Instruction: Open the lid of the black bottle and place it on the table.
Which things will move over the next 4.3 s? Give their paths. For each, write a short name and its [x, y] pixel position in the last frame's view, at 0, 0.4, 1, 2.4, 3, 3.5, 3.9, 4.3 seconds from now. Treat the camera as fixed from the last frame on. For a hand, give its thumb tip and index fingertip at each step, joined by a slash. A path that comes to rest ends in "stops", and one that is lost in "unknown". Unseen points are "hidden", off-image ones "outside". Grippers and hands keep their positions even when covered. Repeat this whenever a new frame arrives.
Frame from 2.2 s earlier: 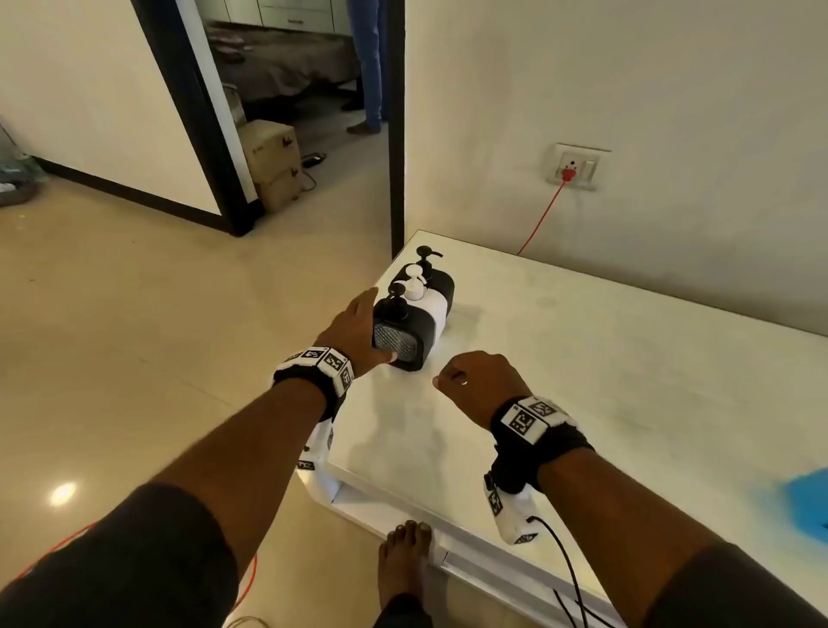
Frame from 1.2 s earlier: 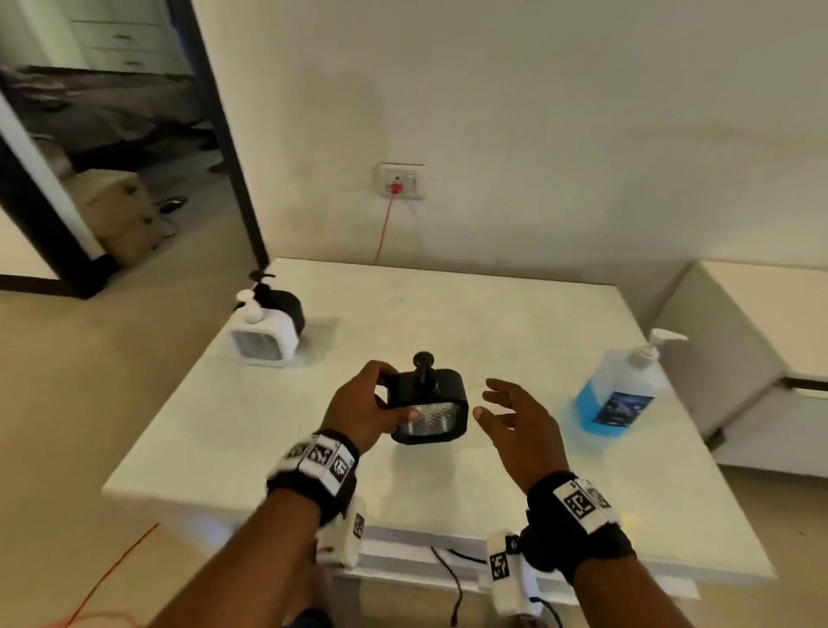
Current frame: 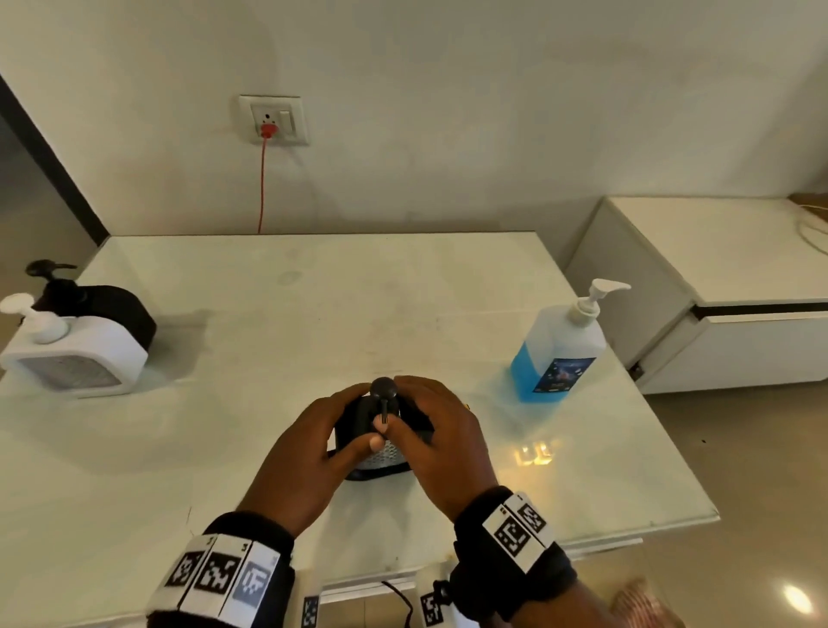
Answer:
left hand: [385, 434]/[369, 380] [376, 442]/[369, 392] [372, 450]/[367, 399] [377, 449]/[369, 404] [381, 448]/[366, 400] [386, 450]/[367, 395] [380, 445]/[366, 397] [381, 445]/[368, 398]
right hand: [383, 415]/[382, 390] [382, 424]/[384, 391] [381, 427]/[380, 389] [378, 422]/[385, 383] [376, 426]/[392, 385] [386, 421]/[386, 393] [388, 420]/[398, 392] [388, 421]/[399, 390]

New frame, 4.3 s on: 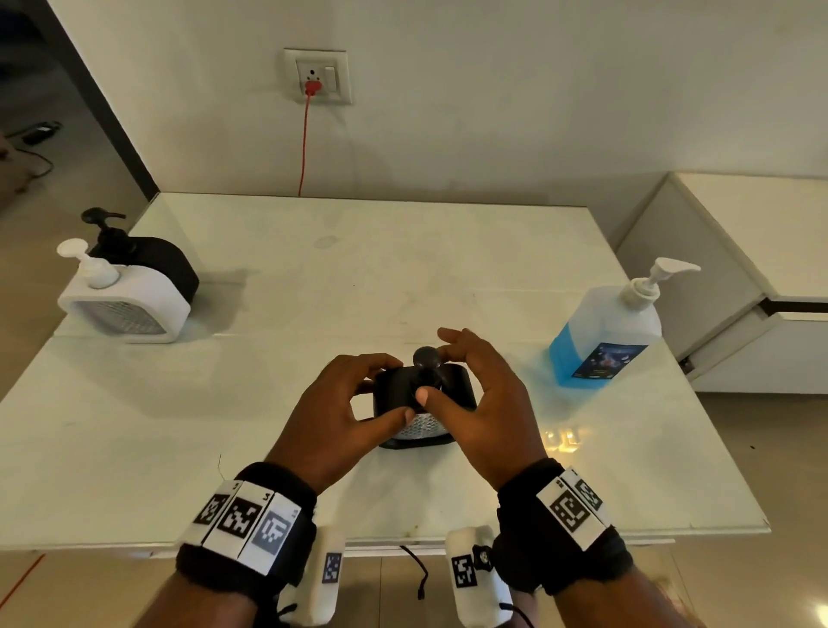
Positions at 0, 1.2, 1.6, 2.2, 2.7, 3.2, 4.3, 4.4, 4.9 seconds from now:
black square dispenser bottle: [420, 410] [419, 410] [420, 410] [418, 410] [425, 408] [424, 407] [394, 391] stops
black pump lid: [427, 366] [423, 365] [428, 364] [428, 369] [464, 325] [461, 323] [476, 285] [478, 295] [479, 298]
left hand: [408, 414]/[399, 365] [409, 409]/[395, 363] [408, 408]/[396, 362] [409, 407]/[397, 363] [408, 410]/[395, 361] [408, 410]/[395, 361] [364, 377]/[361, 325] [351, 359]/[351, 322] [335, 356]/[345, 352]
right hand: [418, 390]/[431, 360] [433, 391]/[428, 350] [426, 390]/[433, 362] [415, 395]/[430, 352] [453, 347]/[455, 314] [445, 347]/[452, 314] [459, 283]/[487, 288] [464, 295]/[492, 291] [465, 301]/[493, 300]

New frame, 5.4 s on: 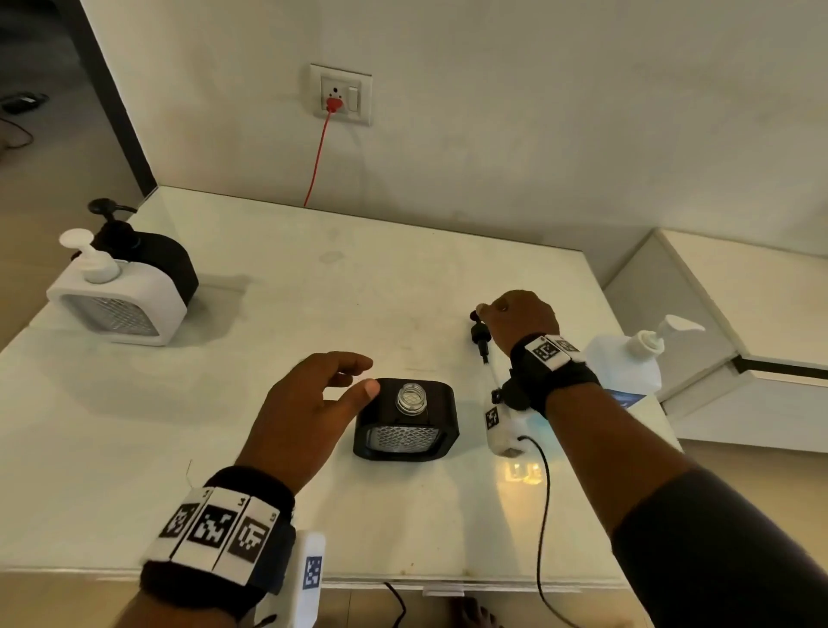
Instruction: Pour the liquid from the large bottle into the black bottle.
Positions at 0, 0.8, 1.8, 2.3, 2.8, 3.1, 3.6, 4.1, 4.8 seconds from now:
black square dispenser bottle: [406, 421] [405, 436] [413, 442] [410, 436] [408, 435] [405, 434] [400, 429] [421, 458] [447, 453]
black pump lid: [480, 335] [504, 334] stops
large clear pump bottle of blue liquid: [621, 369] [621, 369] [588, 394] [519, 416] [525, 440] [527, 446] [515, 441] [522, 443] [595, 497]
left hand: [367, 381]/[371, 363] [372, 431]/[379, 365] [458, 494]/[382, 342] [440, 485]/[371, 355] [445, 482]/[362, 360] [445, 489]/[358, 373] [422, 487]/[369, 375] [444, 528]/[403, 389] [445, 512]/[372, 358]
right hand: [478, 308]/[493, 324] [411, 470]/[435, 405] [574, 402]/[613, 347] [477, 404]/[547, 374] [486, 430]/[547, 402] [479, 442]/[530, 386] [463, 433]/[516, 388] [460, 435]/[515, 384] [445, 458]/[467, 459]

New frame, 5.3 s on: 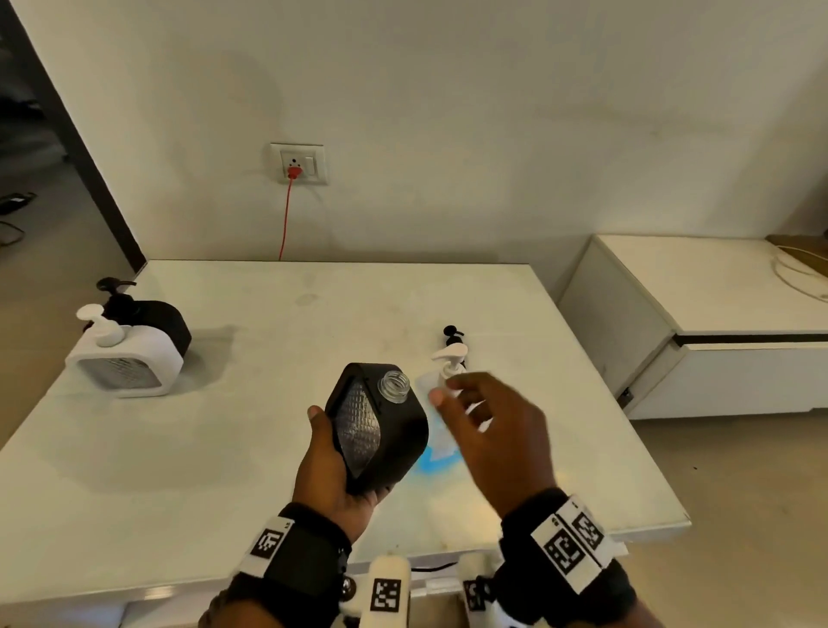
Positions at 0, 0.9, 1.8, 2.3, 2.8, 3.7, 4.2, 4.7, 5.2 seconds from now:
black square dispenser bottle: [376, 426] [377, 435] [394, 440] [397, 436] stops
large clear pump bottle of blue liquid: [442, 417] [443, 434] [453, 429] [455, 427] stops
left hand: [318, 407]/[368, 406] [327, 411]/[366, 416] [340, 412]/[375, 422] [343, 408]/[378, 417] [346, 408]/[383, 417] [345, 414]/[381, 423] stops
right hand: [431, 394]/[443, 383] [435, 461]/[437, 379] [427, 307]/[424, 362] [429, 322]/[442, 360] [438, 340]/[457, 353] [415, 325]/[439, 369] [433, 342]/[452, 358] [415, 330]/[440, 375] [409, 318]/[436, 384]

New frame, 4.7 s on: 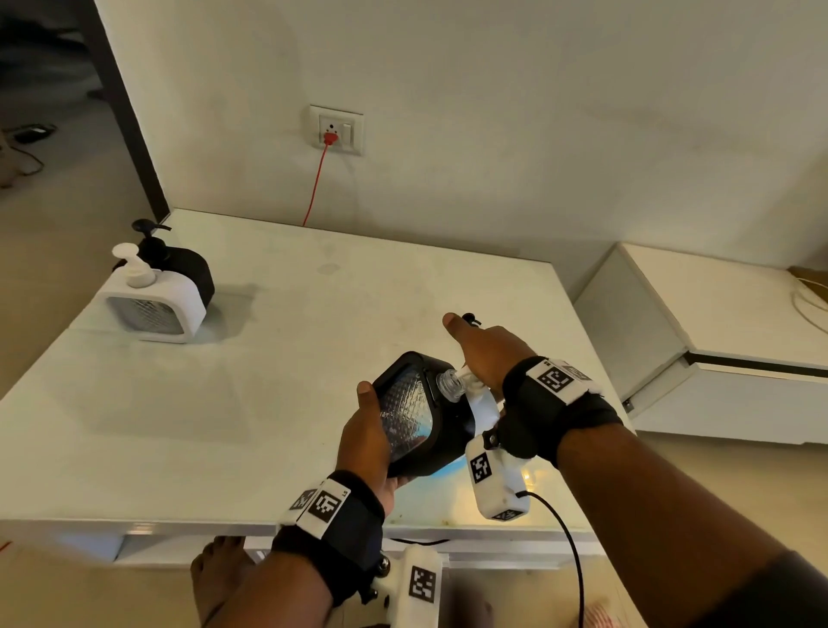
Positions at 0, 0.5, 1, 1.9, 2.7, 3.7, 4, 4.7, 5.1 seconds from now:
left hand: [368, 384]/[402, 395] [370, 385]/[400, 396] [369, 384]/[401, 396] [365, 386]/[399, 395] [349, 384]/[396, 393] [364, 392]/[401, 399] stops
right hand: [446, 311]/[463, 358] [444, 298]/[458, 367] [452, 321]/[476, 344] [442, 301]/[457, 357] [445, 301]/[455, 359] [452, 317]/[476, 334] [444, 296]/[459, 358] [440, 299]/[460, 350] [452, 319]/[474, 338]

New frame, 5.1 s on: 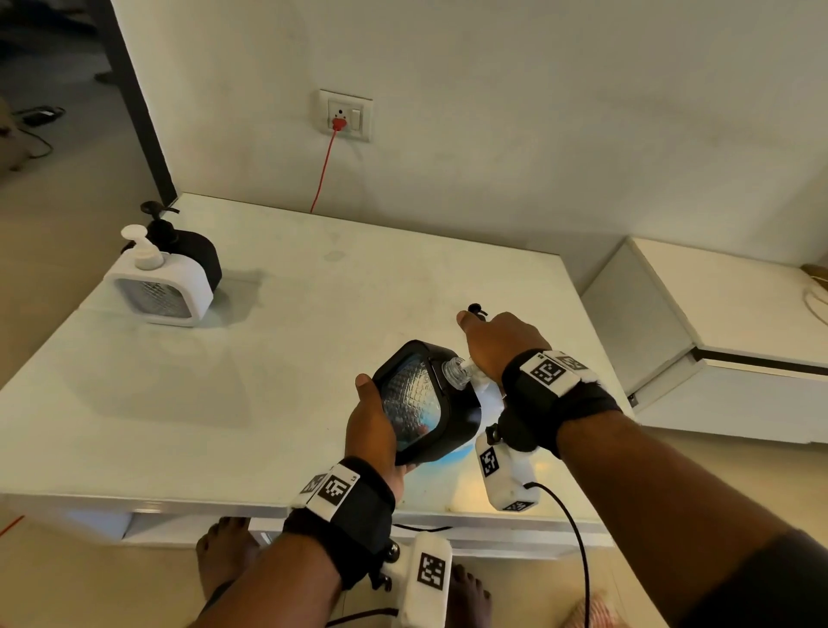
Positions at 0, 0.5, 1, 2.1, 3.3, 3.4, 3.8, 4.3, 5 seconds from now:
right hand: [459, 308]/[481, 328] [460, 309]/[477, 336] [453, 289]/[469, 337] [469, 316]/[469, 342] [456, 303]/[476, 334] [447, 290]/[469, 326] [456, 303]/[475, 330] [444, 284]/[469, 332] [448, 286]/[474, 326]

